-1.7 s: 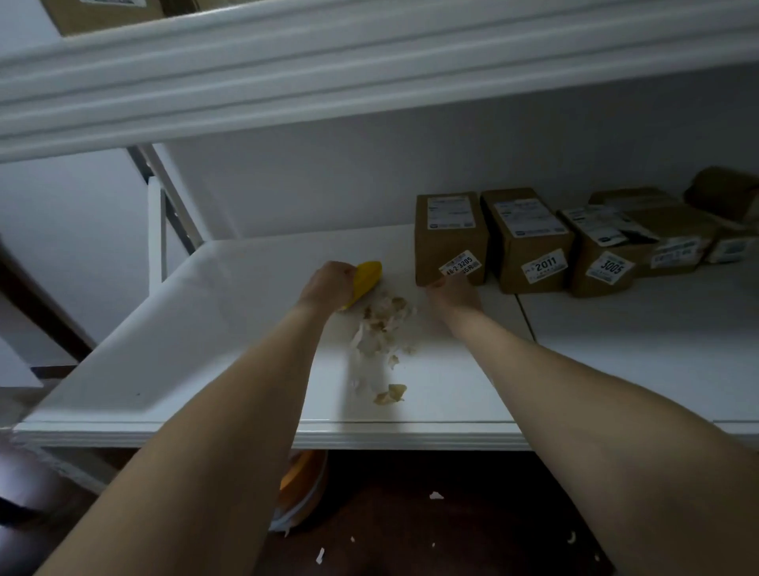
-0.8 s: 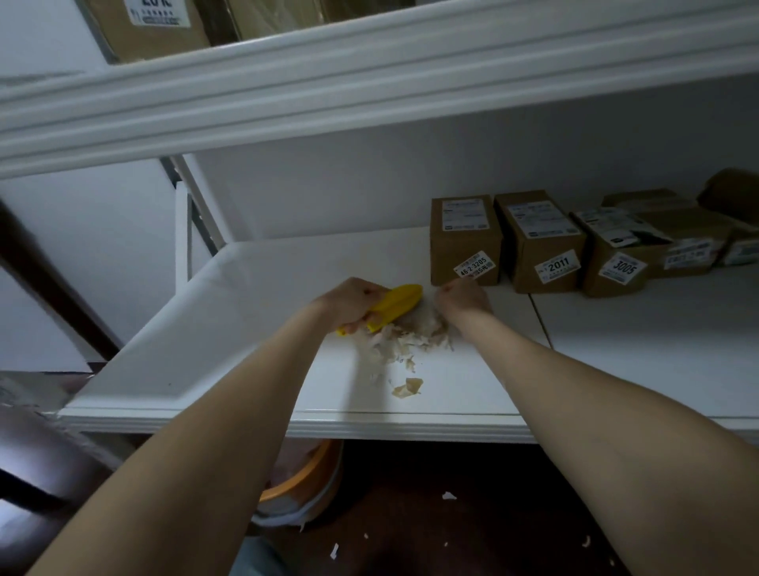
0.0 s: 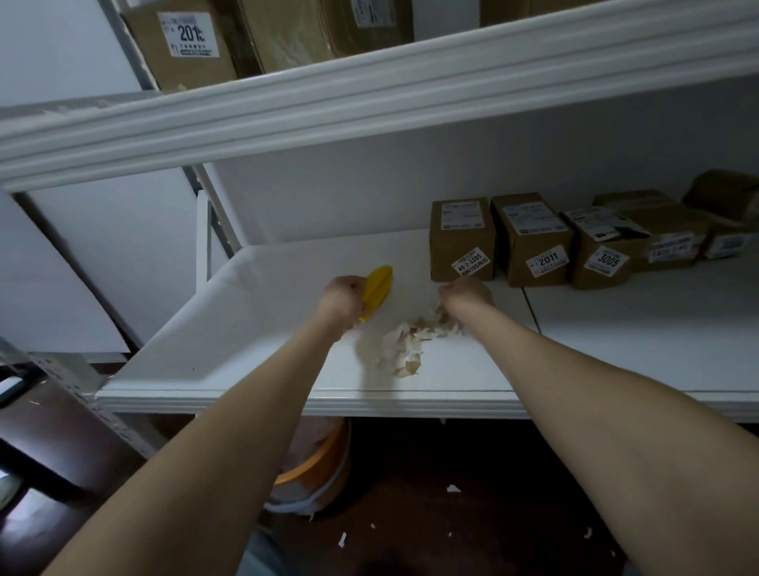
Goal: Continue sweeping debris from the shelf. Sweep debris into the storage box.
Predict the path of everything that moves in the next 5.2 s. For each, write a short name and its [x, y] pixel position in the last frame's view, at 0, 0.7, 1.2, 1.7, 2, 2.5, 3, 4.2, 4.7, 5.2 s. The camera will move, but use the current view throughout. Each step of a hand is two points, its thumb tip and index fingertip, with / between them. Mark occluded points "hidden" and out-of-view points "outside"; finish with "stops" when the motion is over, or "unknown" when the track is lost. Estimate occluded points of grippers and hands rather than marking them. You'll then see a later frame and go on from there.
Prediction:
yellow scrub brush: [374, 292] [351, 302] [400, 290] [390, 297] stops
translucent plastic storage box: hidden hidden outside outside outside outside outside [664, 336] [557, 379] outside
left hand: [360, 284]/[374, 288] [351, 296]/[348, 309] [383, 275]/[393, 293] [389, 250]/[384, 256] [504, 227]/[484, 242] outside outside [470, 270]/[462, 272] [391, 290]/[393, 312] [360, 395]/[357, 410]
right hand: [446, 288]/[449, 297] [445, 299]/[449, 309] [458, 290]/[466, 294] [473, 278]/[475, 285] [553, 260]/[557, 263] outside outside [735, 271]/[747, 275] [634, 288]/[647, 301] [673, 409]/[695, 411]

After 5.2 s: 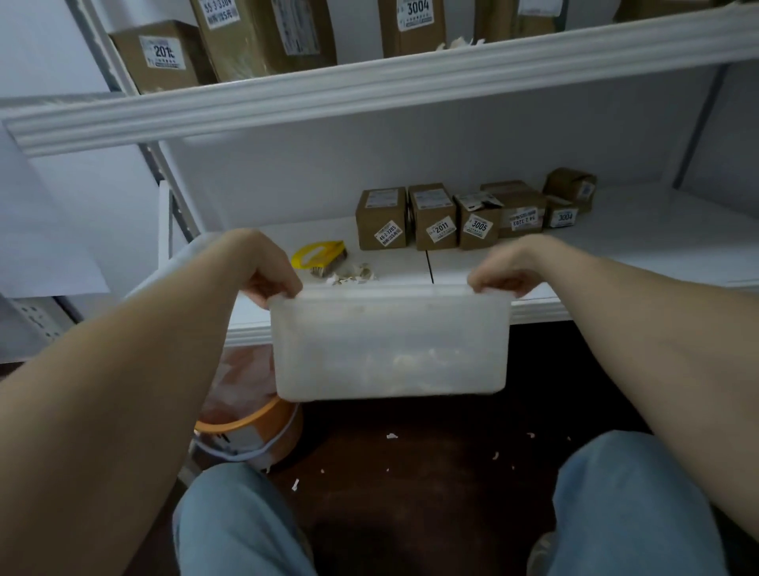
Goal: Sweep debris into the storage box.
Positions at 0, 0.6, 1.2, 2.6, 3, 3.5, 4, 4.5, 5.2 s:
yellow scrub brush: [319, 255] [319, 255] [319, 255] [306, 255] [317, 284] [310, 274] [318, 253] [333, 261] [341, 250]
translucent plastic storage box: [391, 342] [399, 398] [380, 367] [363, 363] [367, 366] [363, 370] [362, 366] stops
pile of paper scraps: [351, 274] [351, 274] [351, 274] [351, 274] [345, 281] [350, 284] [352, 284] [356, 287] [362, 288]
left hand: [289, 296]/[285, 299] [310, 374]/[301, 378] [356, 273]/[344, 291] [305, 246]/[308, 262] [314, 265]/[303, 281] [308, 269]/[301, 281] [318, 249]/[312, 260] [324, 254]/[324, 259] [334, 242]/[330, 240]
right hand: [479, 293]/[485, 288] [475, 372]/[479, 369] [452, 363]/[453, 369] [430, 364]/[433, 365] stops

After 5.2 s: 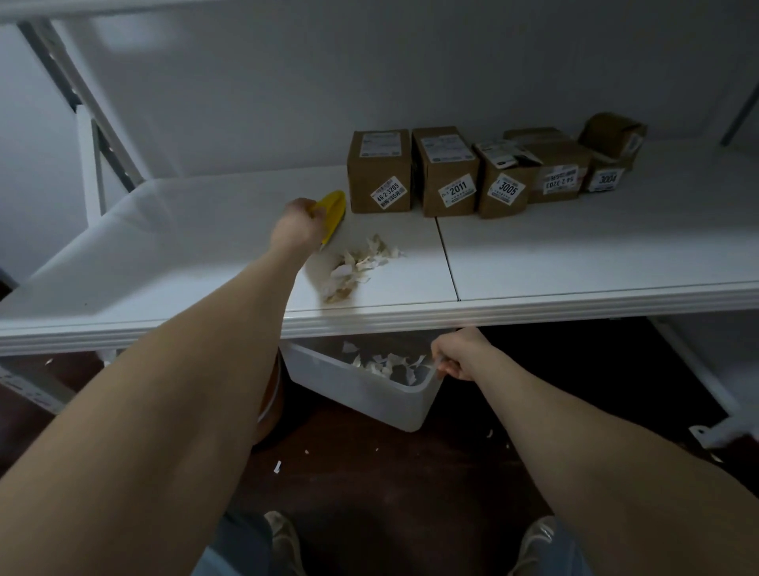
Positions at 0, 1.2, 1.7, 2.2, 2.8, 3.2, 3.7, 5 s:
yellow scrub brush: [330, 217] [338, 249] [315, 251] [320, 253] [317, 254] [330, 258] [355, 244] [332, 255]
pile of paper scraps: [357, 268] [362, 275] [363, 277] [360, 279] [361, 279] [361, 282] [367, 279] [402, 288]
left hand: [320, 206]/[313, 202] [325, 228]/[330, 235] [312, 234]/[312, 237] [315, 231]/[311, 227] [314, 236]/[308, 229] [326, 242]/[320, 235] [354, 229]/[354, 224] [324, 235]/[320, 238]
right hand: [435, 360]/[436, 361] [441, 357]/[442, 358] [444, 357]/[444, 357] [444, 356]/[444, 357] [440, 355]/[441, 358] [440, 360]/[442, 362] [448, 361]/[448, 360] [451, 364]/[444, 365]

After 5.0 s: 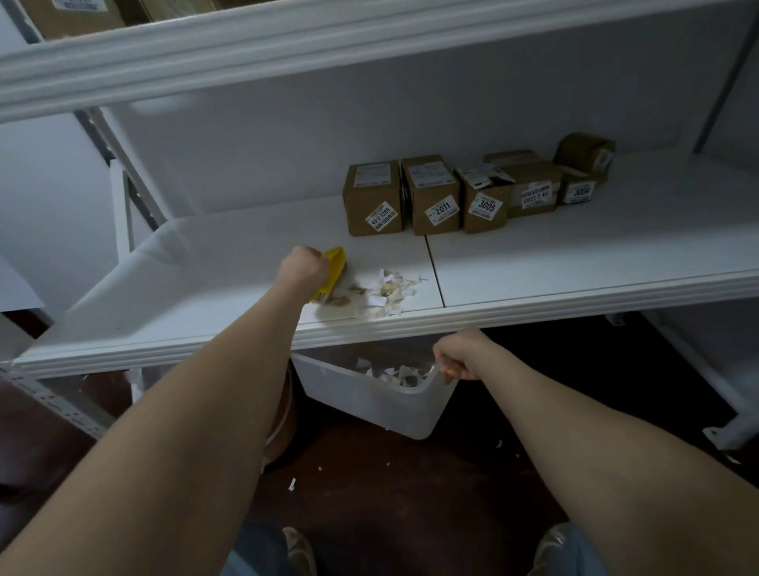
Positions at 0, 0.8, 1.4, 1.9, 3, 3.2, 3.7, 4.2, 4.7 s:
yellow scrub brush: [331, 273] [366, 263] [389, 294] [345, 286] [373, 298] [390, 306] [423, 279] [407, 287] [350, 270]
translucent plastic storage box: [376, 385] [383, 384] [395, 388] [387, 387] [386, 393] [386, 392] [420, 389] [418, 386] [412, 385]
pile of paper scraps: [384, 293] [384, 297] [398, 332] [443, 385] stops
left hand: [322, 256]/[320, 259] [361, 244]/[363, 246] [390, 272]/[394, 270] [335, 269]/[347, 278] [366, 277]/[371, 279] [381, 280]/[384, 281] [415, 260]/[418, 262] [400, 263]/[404, 264] [338, 260]/[344, 260]
right hand: [443, 366]/[438, 369] [446, 361]/[446, 363] [458, 366]/[460, 371] [450, 366]/[453, 370] [448, 368]/[449, 375] [447, 369]/[447, 377] [473, 364]/[474, 371] [484, 365]/[485, 375] [474, 364]/[475, 372]

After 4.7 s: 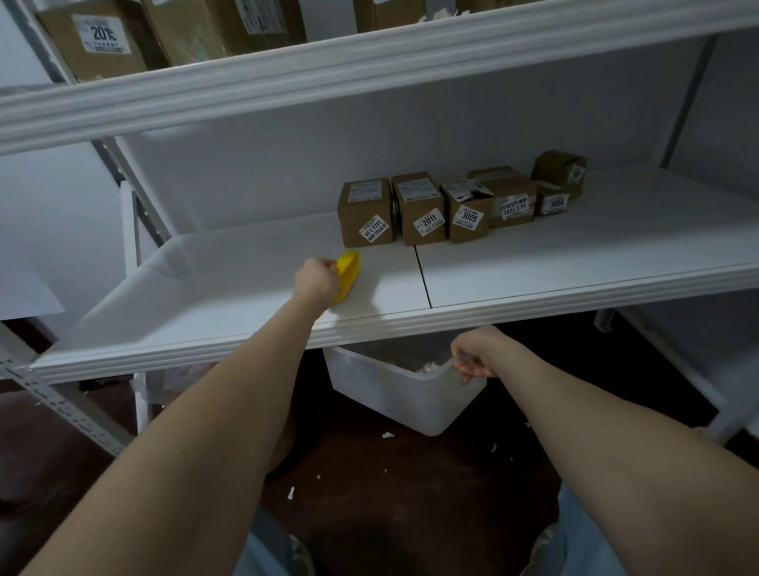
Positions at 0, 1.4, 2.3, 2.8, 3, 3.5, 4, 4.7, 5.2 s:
yellow scrub brush: [344, 276] [374, 282] [391, 292] [419, 303] [406, 286] [415, 308] [425, 284] [555, 238] [634, 242]
translucent plastic storage box: [403, 381] [392, 382] [401, 386] [411, 385] [414, 386] [417, 386] [432, 381] [535, 361] [606, 355]
left hand: [333, 266]/[339, 267] [360, 274]/[375, 278] [381, 280]/[386, 278] [411, 284]/[416, 284] [395, 275]/[400, 277] [407, 286]/[411, 287] [416, 268]/[419, 274] [568, 233]/[571, 231] [652, 230]/[663, 222]
right hand: [460, 361]/[461, 368] [443, 360]/[444, 366] [454, 364]/[455, 371] [464, 362]/[466, 371] [469, 363]/[471, 373] [472, 364]/[475, 375] [487, 363]/[486, 362] [589, 357]/[591, 348] [662, 363]/[662, 359]

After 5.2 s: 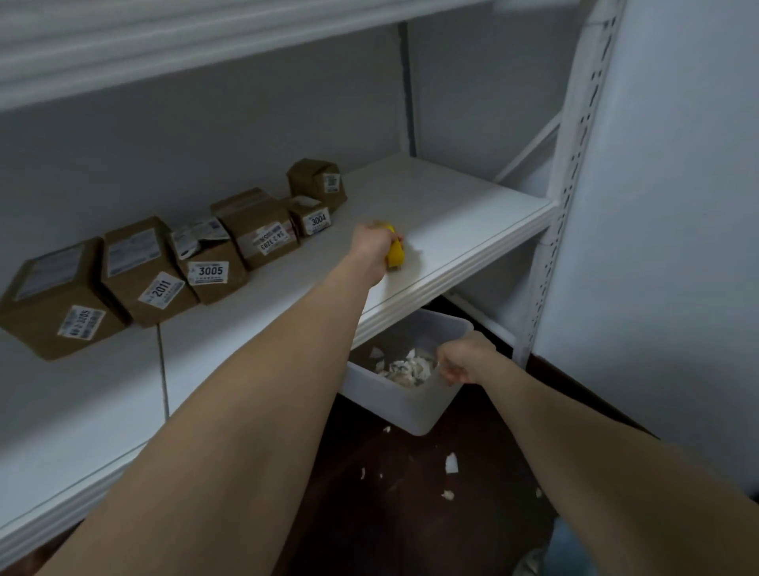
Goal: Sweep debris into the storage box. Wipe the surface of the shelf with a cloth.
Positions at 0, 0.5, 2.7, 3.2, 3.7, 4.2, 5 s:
translucent plastic storage box: [403, 371] [437, 374] [561, 429] [545, 425] [545, 425] [545, 425] hidden
left hand: [390, 243]/[392, 236] [408, 261]/[419, 279] [525, 431]/[523, 431] [550, 376]/[545, 374] [563, 294]/[566, 290] [479, 216]/[494, 205] outside
right hand: [443, 367]/[444, 359] [472, 377]/[475, 377] [596, 475]/[604, 492] [585, 390]/[593, 398] [571, 292]/[583, 286] [502, 220]/[488, 205] outside

